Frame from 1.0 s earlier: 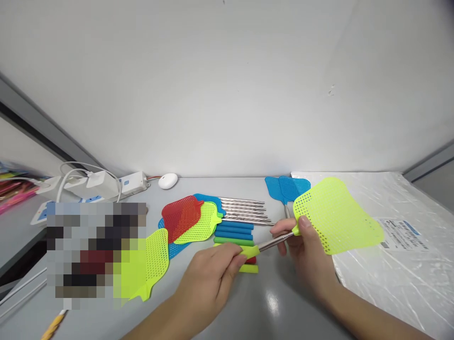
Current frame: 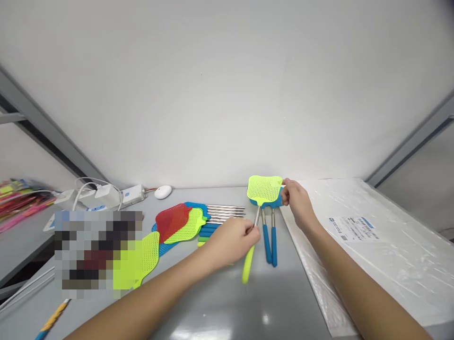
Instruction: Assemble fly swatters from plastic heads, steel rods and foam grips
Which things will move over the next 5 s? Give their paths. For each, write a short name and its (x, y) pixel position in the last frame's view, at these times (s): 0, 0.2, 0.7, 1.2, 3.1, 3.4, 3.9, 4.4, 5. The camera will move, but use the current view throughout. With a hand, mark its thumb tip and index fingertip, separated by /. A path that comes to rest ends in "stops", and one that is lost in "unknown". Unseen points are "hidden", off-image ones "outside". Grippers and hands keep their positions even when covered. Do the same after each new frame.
lime green fly swatter: (259, 206) (267, 203) (268, 204) (269, 204) (266, 206) stops
lime green foam grip: (215, 255) (215, 255) (215, 255) (215, 255) hidden (219, 260) (207, 226) (204, 228) (203, 240)
telescopic steel rod: (223, 205) (223, 205) (223, 205) (223, 205) (219, 200) (237, 191) (245, 214) (242, 219) (237, 236)
left hand: (256, 229)/(246, 242) (268, 220)/(262, 234) (272, 222)/(265, 229) (273, 229)/(265, 233) unknown
right hand: (284, 180)/(280, 189) (284, 185)/(284, 186) (280, 190)/(277, 190) (279, 190)/(275, 191) (232, 198)/(233, 201) (248, 197)/(251, 198) (260, 215)/(259, 211) (258, 219)/(257, 213) (240, 240)/(235, 233)

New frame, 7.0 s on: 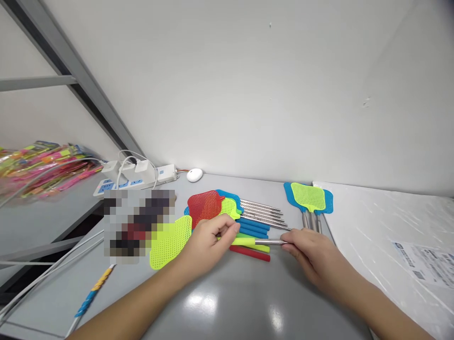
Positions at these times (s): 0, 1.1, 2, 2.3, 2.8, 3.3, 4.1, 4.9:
lime green foam grip: (236, 241) (243, 254) (254, 241) (262, 248) (292, 266) (281, 273) (311, 285) (311, 293)
telescopic steel rod: (275, 243) (275, 259) (287, 242) hidden hidden hidden hidden hidden
lime green swatter head: (170, 241) (170, 241) (170, 241) (170, 241) (176, 250) (196, 263) (226, 282) (231, 296)
left hand: (238, 227)/(232, 241) (242, 243)/(241, 250) (235, 235)/(221, 251) (243, 251)/(228, 262) (200, 241)/(196, 247) (192, 310)/(202, 274) (228, 296)/(229, 274) (257, 312)/(235, 287)
right hand: (287, 246)/(282, 249) (276, 258)/(272, 262) (291, 244)/(283, 247) (287, 250)/(279, 248) (291, 258)/(297, 265) (286, 266)/(295, 278) (307, 269)/(311, 281) (301, 276)/(308, 290)

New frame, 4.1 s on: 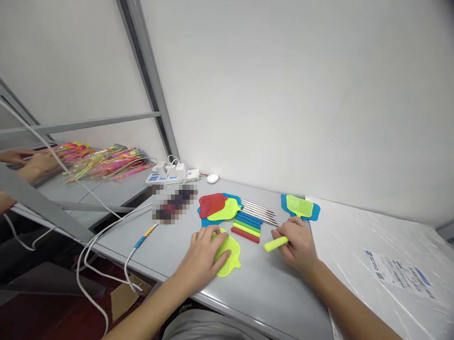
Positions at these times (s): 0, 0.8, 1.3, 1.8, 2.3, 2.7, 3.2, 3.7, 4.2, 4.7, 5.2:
lime green foam grip: (277, 243) (277, 247) (330, 248) (321, 220) (308, 222) (308, 220) (308, 219) (309, 219) (317, 219) stops
telescopic steel rod: hidden hidden (280, 228) (274, 208) (274, 215) (273, 215) (275, 216) (278, 207) (285, 210) stops
lime green swatter head: (225, 254) (226, 265) (241, 218) (236, 207) (238, 212) (238, 212) (239, 208) (246, 188) (253, 197) (254, 197) (254, 194)
left hand: (226, 250)/(229, 240) (243, 263)/(231, 248) (245, 189)/(240, 200) (236, 185)/(233, 194) (242, 188)/(236, 197) (243, 189)/(237, 197) (238, 184)/(235, 188) (234, 183)/(236, 191) (248, 192)/(245, 204) (251, 194)/(250, 202) (249, 190)/(248, 197)
right hand: (276, 233)/(278, 242) (273, 238)/(275, 245) (294, 234)/(285, 229) (299, 207)/(284, 213) (288, 211)/(281, 215) (284, 209)/(280, 216) (284, 209)/(280, 218) (289, 205)/(283, 209) (293, 204)/(287, 210) (294, 205)/(290, 211) (296, 204)/(289, 205)

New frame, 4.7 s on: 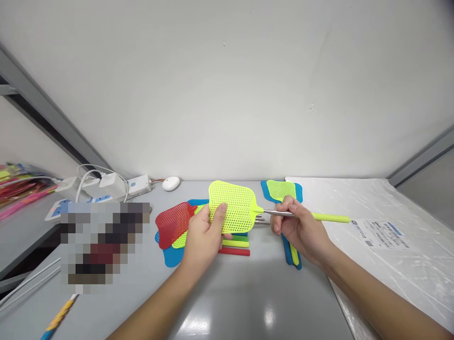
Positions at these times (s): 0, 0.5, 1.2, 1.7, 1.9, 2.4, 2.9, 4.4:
lime green foam grip: (327, 217) (324, 218) (272, 239) (302, 289) (306, 287) (279, 249) hidden (321, 235)
telescopic steel rod: (282, 213) (281, 211) (243, 220) (270, 253) (269, 249) (229, 218) (233, 215) (194, 229)
lime green swatter head: (233, 206) (232, 201) (201, 193) (229, 205) (223, 198) (164, 175) (169, 169) outside
left hand: (227, 204)/(229, 212) (223, 198)/(225, 206) (229, 207)/(239, 214) unknown
right hand: (287, 203)/(284, 214) (289, 201)/(282, 207) (259, 238)/(259, 248) (258, 235)/(270, 262) (257, 236)/(272, 260) (258, 242)/(278, 255) (258, 238)/(263, 248) (263, 234)/(269, 235)

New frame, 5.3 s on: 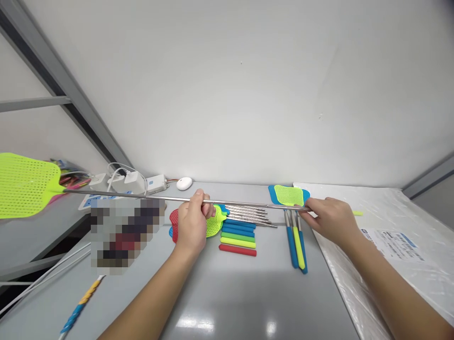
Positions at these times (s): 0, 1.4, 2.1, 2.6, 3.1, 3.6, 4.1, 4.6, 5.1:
lime green foam grip: (340, 212) (334, 213) (315, 226) (321, 213) (324, 214) (320, 215) (323, 214) (322, 215) (329, 211)
telescopic steel rod: (188, 200) (181, 216) (176, 242) (204, 207) (219, 207) (234, 215) (243, 216) (248, 212) (262, 213)
lime green swatter head: (25, 185) (20, 212) outside (50, 194) (84, 194) (122, 210) (141, 214) (157, 206) (170, 216)
left hand: (203, 191)/(201, 216) (221, 202)/(224, 227) (257, 224)/(249, 246) (205, 195)/(213, 219) (212, 195)/(217, 217) (230, 202)/(231, 226) (228, 202)/(227, 227) (228, 201)/(233, 222) (196, 200)/(212, 192)
right hand: (302, 208)/(313, 215) (298, 205)/(312, 217) (277, 220)/(291, 232) (296, 206)/(311, 217) (296, 205)/(310, 218) (294, 207)/(310, 219) (297, 205)/(313, 219) (294, 207)/(310, 219) (303, 205)/(320, 215)

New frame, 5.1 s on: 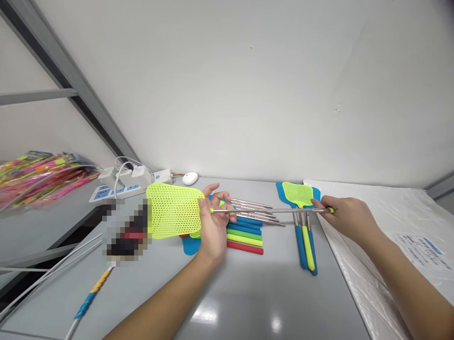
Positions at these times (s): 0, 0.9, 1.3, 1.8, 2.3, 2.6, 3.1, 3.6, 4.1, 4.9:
lime green foam grip: (343, 211) (323, 223) (316, 216) (312, 222) (285, 248) (274, 250) (278, 244) (316, 234) (315, 241) (311, 242)
telescopic steel rod: (270, 211) (267, 218) (258, 208) (253, 212) (257, 228) (252, 224) (286, 215) (316, 202) (315, 209) (307, 214)
lime green swatter head: (175, 211) (192, 210) (186, 197) (185, 200) (209, 195) (217, 179) (303, 172) (317, 172) (315, 182) (305, 191)
left hand: (202, 196)/(218, 188) (211, 207)/(224, 195) (203, 197)/(217, 188) (205, 200)/(219, 194) (228, 206)/(252, 204) (237, 204)/(256, 201) (270, 217)/(279, 214) (286, 246)/(293, 255) (291, 260)/(296, 268) (290, 263)/(295, 273)
right hand: (314, 203)/(332, 215) (292, 216)/(308, 226) (302, 214)/(307, 220) (294, 216)/(309, 226) (264, 245)/(284, 258) (263, 249)/(272, 270) (282, 223)/(282, 234) (313, 202)/(323, 220) (314, 207)/(326, 220) (306, 209)/(320, 223)

